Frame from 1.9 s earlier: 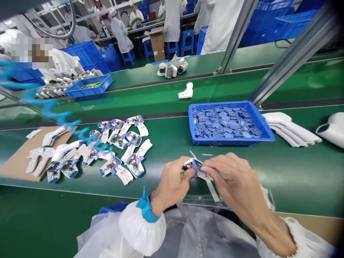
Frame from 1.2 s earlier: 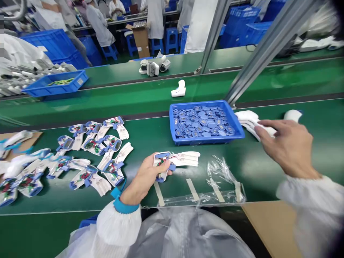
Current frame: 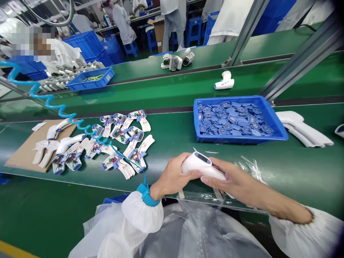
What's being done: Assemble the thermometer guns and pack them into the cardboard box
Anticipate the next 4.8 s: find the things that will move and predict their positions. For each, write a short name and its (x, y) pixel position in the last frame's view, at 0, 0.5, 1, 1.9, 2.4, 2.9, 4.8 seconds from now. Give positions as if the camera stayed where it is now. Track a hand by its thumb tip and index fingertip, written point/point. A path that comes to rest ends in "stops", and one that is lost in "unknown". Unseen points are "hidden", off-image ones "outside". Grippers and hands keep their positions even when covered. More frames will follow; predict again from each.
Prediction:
thermometer body with electronics: (203, 162) (189, 166) (176, 169) (169, 154) (186, 151) (190, 164) (219, 80)
white plastic half shell: (201, 168) (192, 167) (184, 167) (172, 155) (186, 152) (191, 165) (219, 80)
small blue end cap: hidden hidden hidden (207, 119) (199, 139) (215, 173) hidden
left hand: (206, 174)/(198, 161) (195, 170)/(196, 167) (200, 170)/(192, 166) (185, 145)/(183, 147) (197, 149)/(197, 145) (187, 145)/(182, 159) (155, 147)/(150, 145)
right hand: (204, 178)/(201, 175) (183, 139)/(195, 161) (186, 133)/(190, 156) (212, 122)/(202, 120) (199, 143)/(195, 136) unknown

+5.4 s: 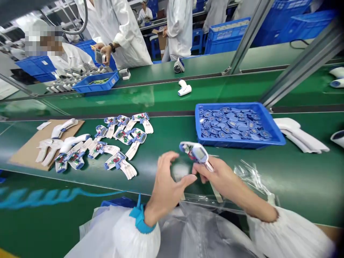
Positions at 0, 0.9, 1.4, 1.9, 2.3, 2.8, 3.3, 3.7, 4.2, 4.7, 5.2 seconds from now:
thermometer body with electronics: (198, 155) (213, 165) (211, 163) (202, 164) (207, 166) (207, 169) (192, 176) (195, 167) (179, 157) (186, 155) (188, 165)
white plastic half shell: (298, 131) (298, 131) (275, 141) (242, 156) (207, 164) (210, 166) (186, 175) (186, 167) (178, 157) (184, 149) (190, 160)
small blue end cap: hidden hidden hidden hidden hidden hidden hidden hidden hidden (204, 123) (199, 141)
left hand: (198, 177)/(185, 160) (206, 159)/(202, 164) (204, 157)/(201, 162) (202, 152)/(203, 164) (214, 178)/(205, 160) (205, 181)/(197, 157) (205, 178)/(203, 168) (205, 174)/(198, 166) (175, 162)/(176, 151) (189, 141)/(189, 152) (196, 146)/(195, 156)
right hand: (192, 164)/(192, 170) (259, 174)/(265, 173) unknown

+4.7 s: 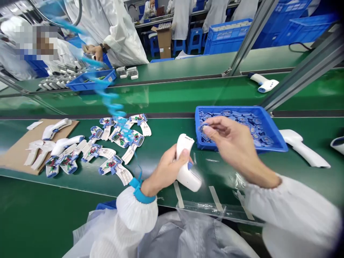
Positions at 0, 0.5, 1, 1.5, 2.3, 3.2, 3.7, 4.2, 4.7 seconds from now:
thermometer body with electronics: (186, 165) (189, 177) (193, 169) (197, 158) (188, 167) (174, 173) (168, 183) (184, 183) (159, 162)
white plastic half shell: (186, 165) (188, 176) (192, 168) (196, 159) (187, 166) (175, 173) (170, 182) (185, 184) (160, 162)
small blue end cap: (205, 128) (200, 148) (203, 151) (209, 153) (206, 191) hidden hidden hidden (189, 156)
left hand: (189, 147)/(189, 158) (196, 153)/(195, 163) (198, 161)/(198, 152) (199, 162)/(197, 151) (181, 152)/(180, 158) (170, 140)/(172, 154) (160, 143)/(167, 158) (194, 184)/(181, 158) (161, 150)/(158, 148)
right hand: (204, 128)/(202, 126) (204, 152)/(198, 148) (206, 152)/(202, 147) (205, 155)/(199, 146) (193, 168)/(189, 177) (181, 176)/(180, 172) (178, 184)/(181, 186) (189, 185)/(187, 173) (195, 175)/(199, 161)

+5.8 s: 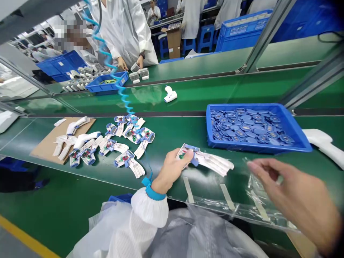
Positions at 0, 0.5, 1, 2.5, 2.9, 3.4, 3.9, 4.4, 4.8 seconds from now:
thermometer body with electronics: (202, 158) (213, 163) (207, 164) (207, 170) (179, 157) (178, 153) (202, 152) (203, 154) (202, 155)
white plastic half shell: (326, 145) (332, 143) (252, 170) (203, 173) (180, 160) (180, 152) (204, 154) stops
small blue end cap: hidden hidden hidden hidden hidden (240, 127) (222, 148) (219, 150) (218, 151)
left hand: (195, 150)/(193, 159) (204, 150)/(203, 158) (212, 160)/(211, 161) (214, 177)/(204, 166) (176, 164)/(177, 151) (188, 149)/(184, 150) (212, 157)/(210, 147) (210, 159)/(212, 145) (211, 159)/(210, 149)
right hand: (247, 166)/(249, 172) (326, 144)/(339, 148) (256, 182)/(254, 170) (204, 139)/(202, 159) (227, 125)/(225, 124) (231, 127)/(240, 129) (221, 148)/(210, 143) (218, 153)/(205, 140) (216, 154)/(205, 139)

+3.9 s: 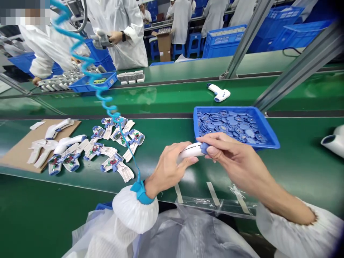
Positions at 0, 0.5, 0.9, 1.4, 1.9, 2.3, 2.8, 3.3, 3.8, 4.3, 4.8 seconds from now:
thermometer body with electronics: (188, 153) (189, 154) (188, 155) (198, 157) (191, 165) (179, 164) (202, 174) (175, 91) (200, 92) stops
white plastic half shell: (188, 154) (190, 155) (189, 156) (200, 157) (193, 165) (179, 165) (199, 174) (175, 91) (200, 92) stops
small blue end cap: (205, 148) (202, 150) (202, 151) (206, 164) (210, 175) hidden hidden hidden hidden hidden hidden
white thermometer gun: (334, 141) (334, 141) (334, 141) (334, 141) (334, 141) (334, 141) (334, 141) (334, 141) outside (227, 178) (201, 171)
left hand: (197, 157)/(195, 147) (196, 159)/(197, 146) (196, 159)/(196, 149) (196, 158)/(194, 155) (187, 153)/(183, 159) (173, 136)/(175, 150) (214, 186)/(211, 173) (171, 83)/(163, 90) (224, 124)/(214, 117) (218, 180)/(211, 160) (198, 175)/(190, 162)
right hand: (204, 148)/(195, 144) (202, 152)/(190, 141) (201, 154)/(190, 140) (208, 153)/(198, 150) (199, 161)/(193, 168) (181, 171)/(181, 173) (202, 185)/(192, 176) outside outside (238, 210)/(221, 175) (210, 186)/(203, 174)

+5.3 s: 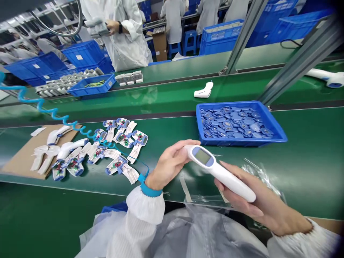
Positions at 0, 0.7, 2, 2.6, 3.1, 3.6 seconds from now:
white thermometer gun: (216, 169) (197, 162) (242, 145) outside (220, 94) (186, 89)
left hand: (194, 149)/(199, 144) (191, 172)/(180, 159) (222, 149)/(218, 139) (340, 144)/(297, 148) (222, 89)/(214, 104) (139, 132)/(136, 133)
right hand: (220, 161)/(218, 190) (214, 175)/(212, 159) (253, 151)/(245, 154) outside unknown

